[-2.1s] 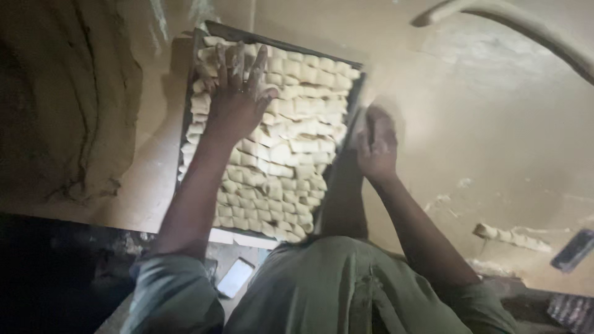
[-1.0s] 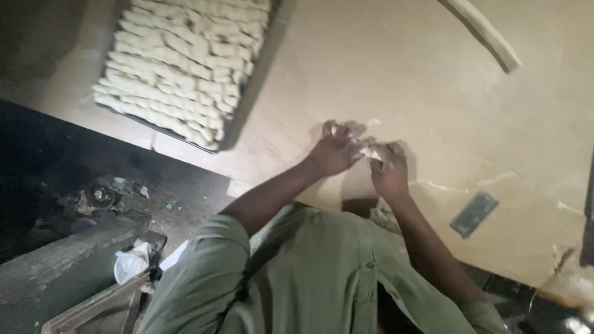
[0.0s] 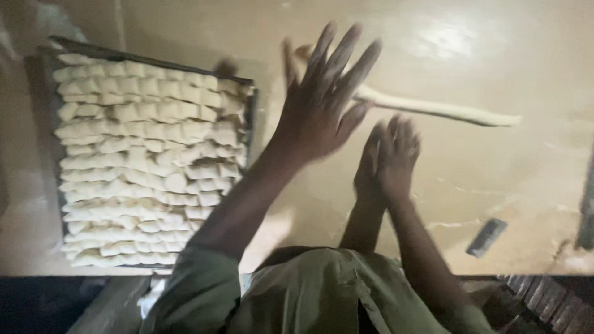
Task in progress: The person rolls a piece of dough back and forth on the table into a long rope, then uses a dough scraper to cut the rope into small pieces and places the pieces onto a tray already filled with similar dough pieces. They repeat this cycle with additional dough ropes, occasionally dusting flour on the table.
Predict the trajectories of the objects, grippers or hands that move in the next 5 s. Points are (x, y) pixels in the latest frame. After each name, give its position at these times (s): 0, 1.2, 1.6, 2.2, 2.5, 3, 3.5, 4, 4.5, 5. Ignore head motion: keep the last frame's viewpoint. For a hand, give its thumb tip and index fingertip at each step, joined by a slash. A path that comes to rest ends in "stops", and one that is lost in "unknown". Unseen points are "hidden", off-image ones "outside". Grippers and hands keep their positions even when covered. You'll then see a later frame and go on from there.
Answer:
long dough rope: (408, 105) (402, 195) (396, 241) (404, 225) (396, 253) (414, 216) (407, 235) (397, 234) (393, 247) (395, 240)
metal dough scraper: (486, 238) (486, 238) (486, 238) (486, 238) (486, 238) (486, 238) (526, 206) (366, 233) (313, 215) (341, 215)
left hand: (359, 107)/(364, 59) (357, 158)/(379, 134) (349, 252)/(357, 228) (333, 202)/(347, 178) (319, 251)/(318, 223) (312, 193)/(302, 167) (346, 239)/(347, 222) (282, 212)/(284, 200) (287, 221)/(293, 201) (311, 218)/(316, 201)
right hand: (373, 148)/(386, 122) (416, 155)/(434, 120) (408, 230)/(430, 217) (418, 188)/(444, 168) (421, 252)/(432, 233) (471, 199)/(496, 177) (511, 209)/(546, 207) (358, 248)/(358, 241) (309, 221)/(323, 197) (338, 222)/(351, 198)

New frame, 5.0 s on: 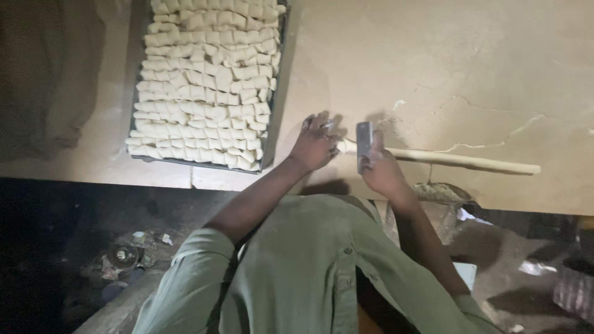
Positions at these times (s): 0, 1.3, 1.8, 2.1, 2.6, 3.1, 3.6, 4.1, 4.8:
long dough rope: (420, 156) (412, 156) (405, 156) (400, 155) (401, 154) (398, 155) (401, 155) (395, 154) (323, 103)
metal dough scraper: (365, 146) (429, 156) (449, 161) (460, 164) (483, 166) (502, 167) (540, 159) (544, 154) (544, 154)
left hand: (337, 154)/(341, 137) (396, 162)/(401, 141) (419, 166)/(419, 151) (436, 171)/(437, 151) (458, 174)/(463, 155) (481, 177)/(486, 159) (483, 178)/(490, 150) (299, 130)/(275, 112) (310, 113)/(312, 94)
right hand: (363, 159)/(374, 135) (426, 170)/(432, 154) (449, 174)/(454, 145) (457, 178)/(472, 158) (477, 177)/(495, 165) (497, 188)/(523, 161) (534, 166)/(546, 163) (477, 151)/(500, 140) (333, 110)/(336, 96)

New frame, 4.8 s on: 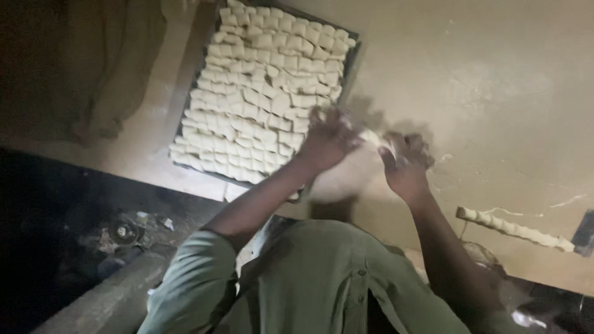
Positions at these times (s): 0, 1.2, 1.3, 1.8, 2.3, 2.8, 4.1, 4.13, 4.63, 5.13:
short row of cut dough pieces: (515, 230) (515, 230) (523, 232) (418, 180) hidden hidden hidden hidden hidden hidden
brown cover cloth: (74, 65) (74, 65) (74, 65) (74, 65) (74, 65) (74, 65) (74, 65) outside outside hidden
left hand: (356, 147)/(362, 128) (455, 236)/(472, 211) (479, 250)/(506, 231) (407, 183)/(415, 165) (241, 129)/(229, 99) (300, 134)/(299, 100) (133, 161)/(121, 139) (132, 154)/(121, 133) (101, 80)/(101, 68) unknown
right hand: (382, 149)/(388, 135) (519, 231)/(544, 215) (532, 241)/(556, 225) (426, 182)/(432, 168) (326, 147)/(324, 127) (353, 160)/(359, 137) (151, 202)/(153, 187) (149, 202)/(153, 187) (136, 157)/(141, 147) (104, 116)/(105, 109)

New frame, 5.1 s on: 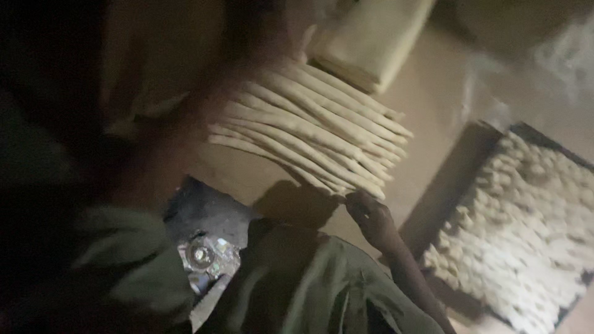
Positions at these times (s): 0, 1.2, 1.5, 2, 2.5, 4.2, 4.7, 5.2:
bundle of dough ropes: (292, 153) (291, 163) (292, 165) (292, 165) (285, 156) hidden outside outside
right hand: (351, 204)/(349, 196) (219, 114)/(222, 97) (222, 91)/(226, 87) (214, 101)/(215, 99) (223, 89)/(222, 91) unknown

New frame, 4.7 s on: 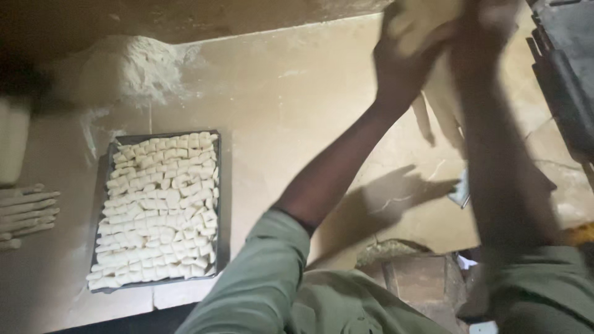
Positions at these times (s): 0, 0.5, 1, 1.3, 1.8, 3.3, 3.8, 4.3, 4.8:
bundle of dough ropes: (441, 70) (360, 125) stops
bundle of dough ropes: (23, 213) (23, 213) (23, 213) (23, 213) (23, 213) outside outside outside outside
left hand: (437, 39)/(402, 12) (250, 140)/(235, 133) (319, 165)/(311, 143) (236, 217)/(218, 194) (12, 277)/outside outside outside outside outside
right hand: (462, 7)/(479, 7) (302, 165)/(299, 144) (330, 173)/(322, 157) (289, 156)/(289, 143) (27, 221)/(18, 208) outside outside outside outside

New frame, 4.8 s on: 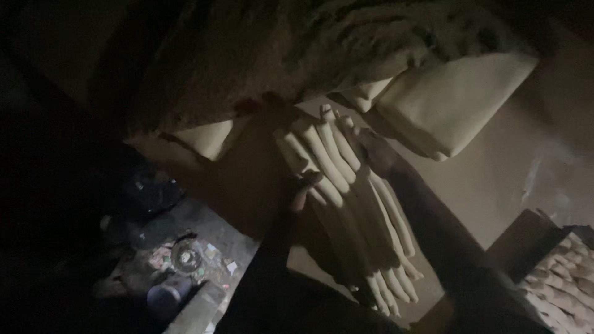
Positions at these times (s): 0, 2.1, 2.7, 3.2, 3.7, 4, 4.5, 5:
dark baking tray filled with dough pieces: (559, 288) (559, 288) (559, 288) (532, 312) (458, 263) (370, 224) (313, 159) (326, 184)
brown cover cloth: (297, 54) (297, 54) (297, 54) (297, 54) (297, 54) (297, 54) (297, 54) (373, 5)
bundle of dough ropes: (355, 204) outside outside outside hidden hidden hidden hidden
left hand: (328, 178)/(323, 155) outside outside outside (410, 321)/(411, 314) (317, 277)/(316, 267) (250, 198)/(243, 193) outside
right hand: (345, 134)/(344, 143) outside outside outside (561, 289)/(543, 259) (450, 282)/(458, 238) (381, 221)/(380, 204) (384, 235)/(399, 206)

